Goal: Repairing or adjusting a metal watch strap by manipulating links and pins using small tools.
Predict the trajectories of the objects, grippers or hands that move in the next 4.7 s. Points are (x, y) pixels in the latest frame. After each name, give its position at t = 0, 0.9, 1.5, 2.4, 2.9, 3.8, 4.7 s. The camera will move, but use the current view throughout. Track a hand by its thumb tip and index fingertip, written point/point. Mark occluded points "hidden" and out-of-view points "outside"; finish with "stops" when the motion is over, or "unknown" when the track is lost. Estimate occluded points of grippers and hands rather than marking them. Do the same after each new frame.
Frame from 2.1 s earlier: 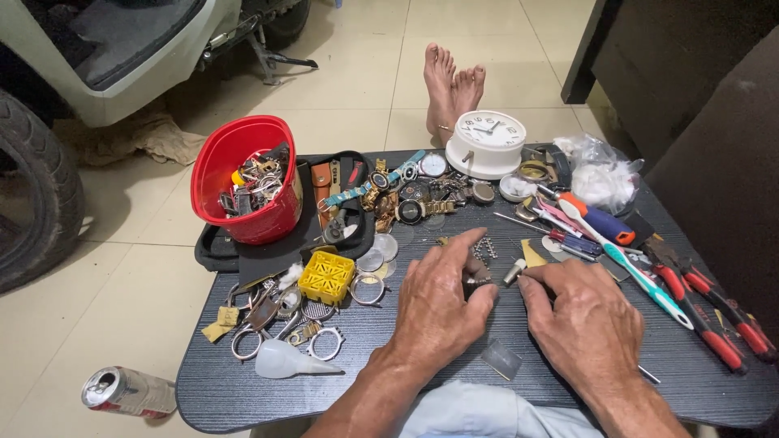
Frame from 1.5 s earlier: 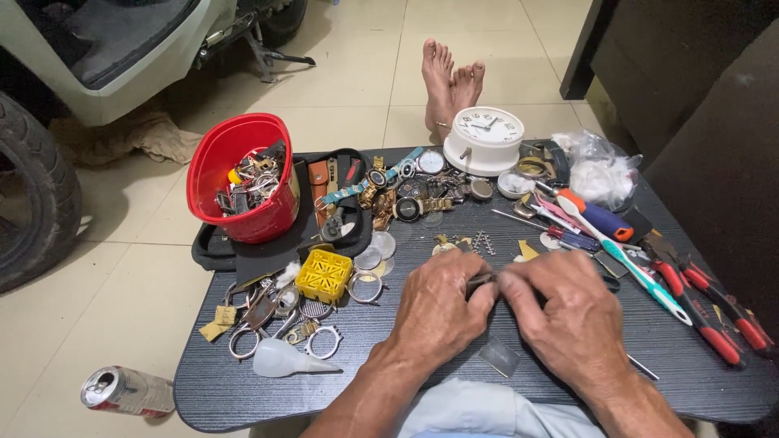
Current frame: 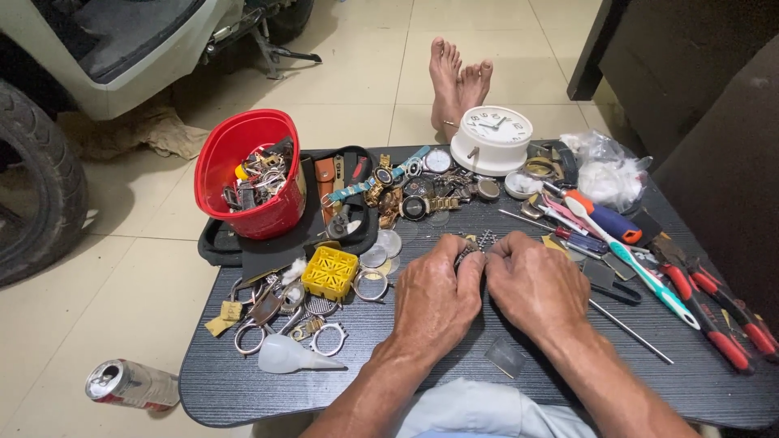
right hand: (492, 263)/(497, 266) (509, 255)/(514, 242) (496, 266)/(483, 237) (494, 267)/(494, 247) (489, 273)/(492, 245) (531, 261)/(531, 247) (516, 238)/(520, 247)

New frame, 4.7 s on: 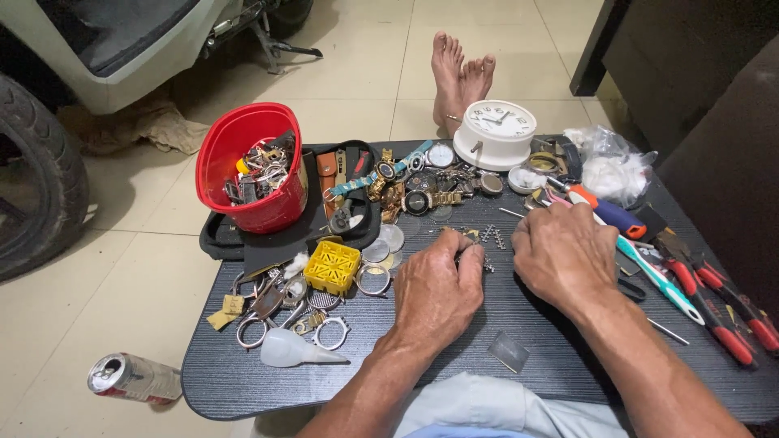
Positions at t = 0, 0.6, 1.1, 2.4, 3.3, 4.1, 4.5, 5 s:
left hand: (473, 250)/(472, 258) (468, 245)/(467, 256) (468, 245)/(469, 258) (466, 243)/(472, 257) (465, 243)/(472, 258) (462, 242)/(471, 255) (463, 241)/(472, 256) (455, 237)/(466, 252)
right hand: (519, 233)/(523, 243) (506, 262)/(494, 249) (498, 267)/(507, 246) (497, 265)/(508, 247) (491, 268)/(498, 249) (508, 259)/(499, 237) (499, 257)/(506, 248) (491, 272)/(497, 256)

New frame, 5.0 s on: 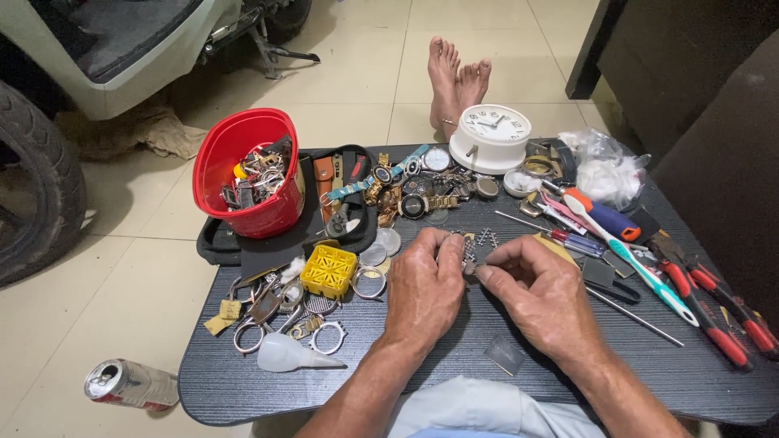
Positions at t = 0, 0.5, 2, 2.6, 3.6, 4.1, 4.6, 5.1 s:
left hand: (449, 240)/(460, 255) (454, 242)/(465, 257) (458, 245)/(459, 255) (453, 242)/(464, 257) (465, 248)/(461, 265) (466, 250)/(465, 265) stops

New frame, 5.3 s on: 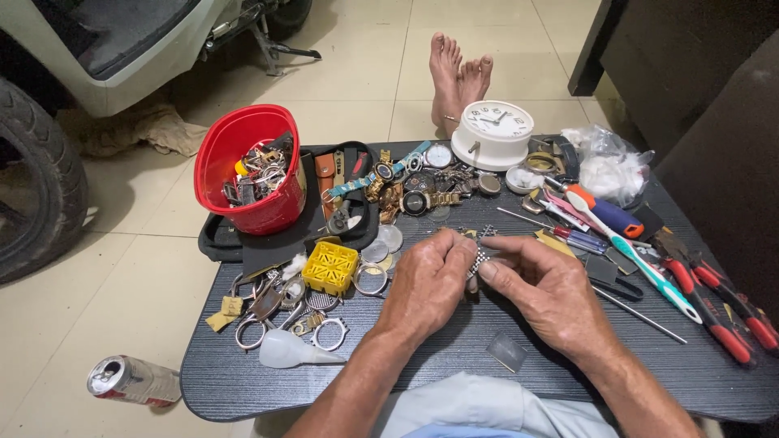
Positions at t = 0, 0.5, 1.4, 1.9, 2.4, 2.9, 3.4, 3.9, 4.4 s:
silver watch with metal link strap: (477, 263) (483, 270) (484, 276) (484, 275) (483, 276) (484, 279) (484, 279) (484, 279) (478, 272)
small metal hammer: (610, 298) (610, 298) (604, 296) (579, 299) stops
left hand: (467, 247)/(475, 265) (483, 281)/(497, 263) (493, 282)/(488, 281) (493, 280)/(487, 282) (492, 282)/(486, 280) (491, 285)/(489, 280) (492, 287)/(491, 277) (491, 285)/(490, 277) (489, 277)/(493, 264)
right hand: (483, 273)/(489, 243) (498, 266)/(492, 267) (558, 265)/(567, 271) (541, 275)/(543, 268) (541, 275)/(543, 267) (536, 278)/(537, 269) (535, 278)/(535, 270) (529, 281)/(528, 273) (537, 270)/(538, 265)

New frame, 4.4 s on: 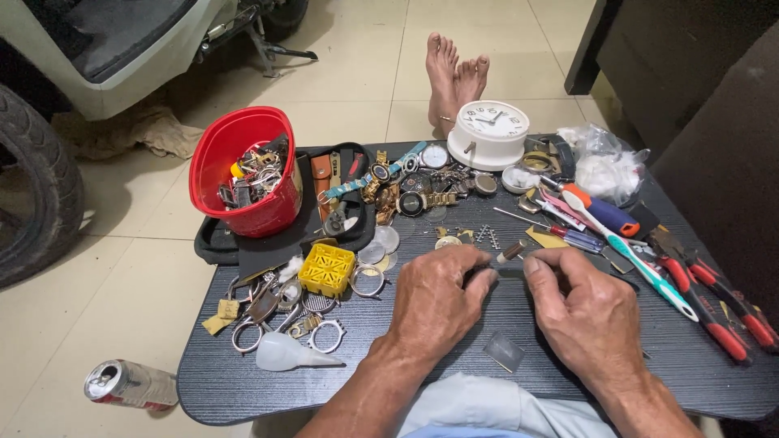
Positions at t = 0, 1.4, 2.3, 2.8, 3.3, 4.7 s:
silver watch with metal link strap: (476, 271) (471, 271) (478, 258) (478, 255) (450, 257) (452, 238)
small metal hammer: (575, 301) (584, 299) (610, 312) stops
left hand: (487, 276)/(491, 263) (483, 268)/(492, 266) (458, 259)/(471, 228) (480, 236)/(490, 259) (440, 232)/(457, 241) (425, 224)/(435, 218)
right hand: (535, 269)/(536, 264) (543, 264)/(551, 261) (486, 255)/(491, 234) (496, 259)/(493, 235) (492, 266)/(497, 259) (493, 260)/(480, 259)

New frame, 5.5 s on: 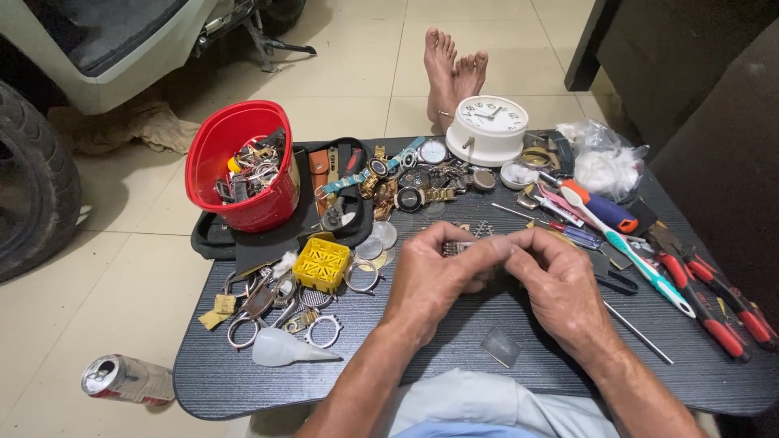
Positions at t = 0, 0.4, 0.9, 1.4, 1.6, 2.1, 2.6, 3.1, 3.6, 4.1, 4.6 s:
silver watch with metal link strap: (460, 249) (483, 263) (486, 261) (487, 261) (489, 266) stops
small metal hammer: (607, 305) (607, 305) (607, 305) (607, 305) (607, 305) (607, 305) (607, 305) (602, 298) (598, 303) (633, 291) (642, 298)
left hand: (505, 244)/(482, 248) (470, 252)/(479, 261) (472, 253)/(482, 261) (474, 256)/(486, 265) (479, 258)/(489, 267) (477, 257)/(488, 264) (475, 255)/(485, 258) (476, 244)/(477, 248) (479, 250)/(479, 253) stops
right hand: (504, 253)/(497, 252) (508, 250)/(499, 239) (507, 252)/(507, 238) (496, 258)/(498, 231) (514, 249)/(501, 227) (500, 256)/(509, 240) (498, 259)/(502, 238) (550, 242)/(560, 240) (538, 260)/(552, 263) (588, 240)/(599, 236) (549, 275)/(563, 270)

